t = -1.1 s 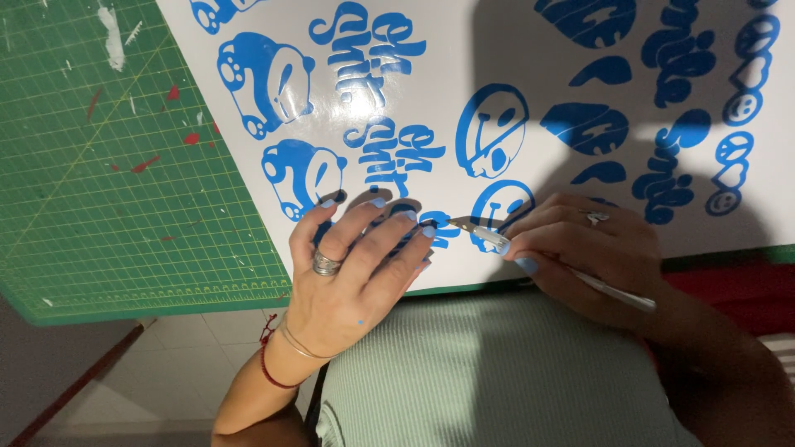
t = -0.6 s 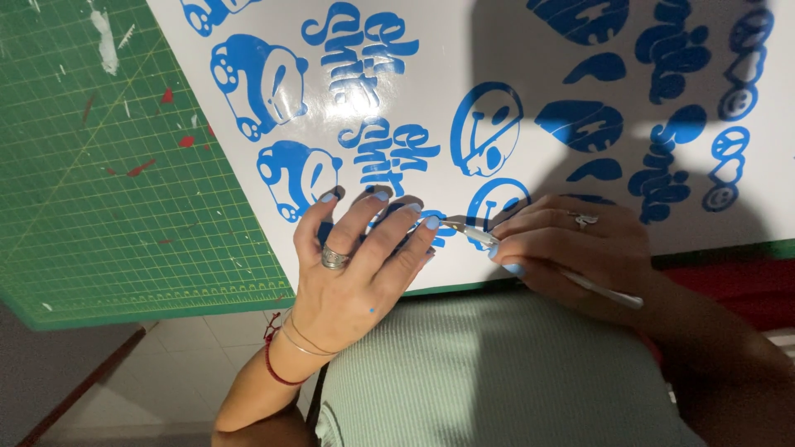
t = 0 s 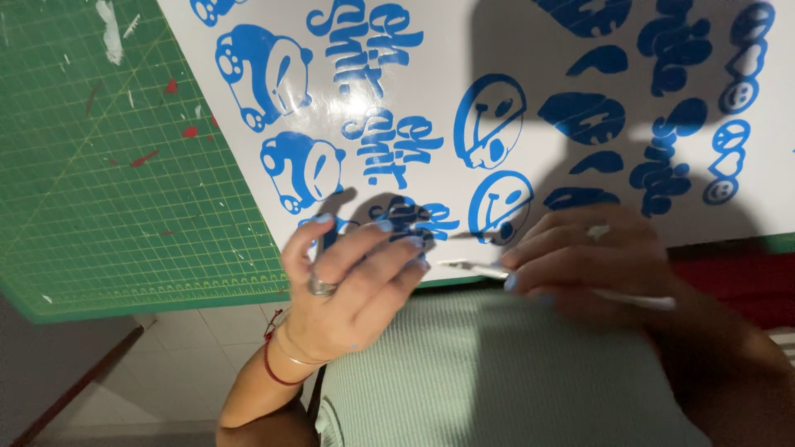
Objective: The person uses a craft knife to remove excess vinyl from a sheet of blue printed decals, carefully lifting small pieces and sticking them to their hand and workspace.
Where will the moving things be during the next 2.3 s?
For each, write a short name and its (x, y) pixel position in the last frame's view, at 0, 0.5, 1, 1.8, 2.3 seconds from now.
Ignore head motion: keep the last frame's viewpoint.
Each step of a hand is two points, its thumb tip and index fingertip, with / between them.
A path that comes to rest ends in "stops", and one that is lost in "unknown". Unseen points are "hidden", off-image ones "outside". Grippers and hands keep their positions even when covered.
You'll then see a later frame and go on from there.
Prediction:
silver craft knife: (555, 283) (612, 294) (661, 232) (672, 235) (660, 219)
left hand: (419, 253)/(414, 264) (342, 262)/(329, 271) (352, 261)/(340, 275) (339, 278)/(350, 277) (339, 287)/(354, 277)
right hand: (533, 295)/(516, 289) (598, 297)/(568, 289) (678, 237)/(647, 222) (691, 231)/(660, 227) (648, 233)/(647, 218)

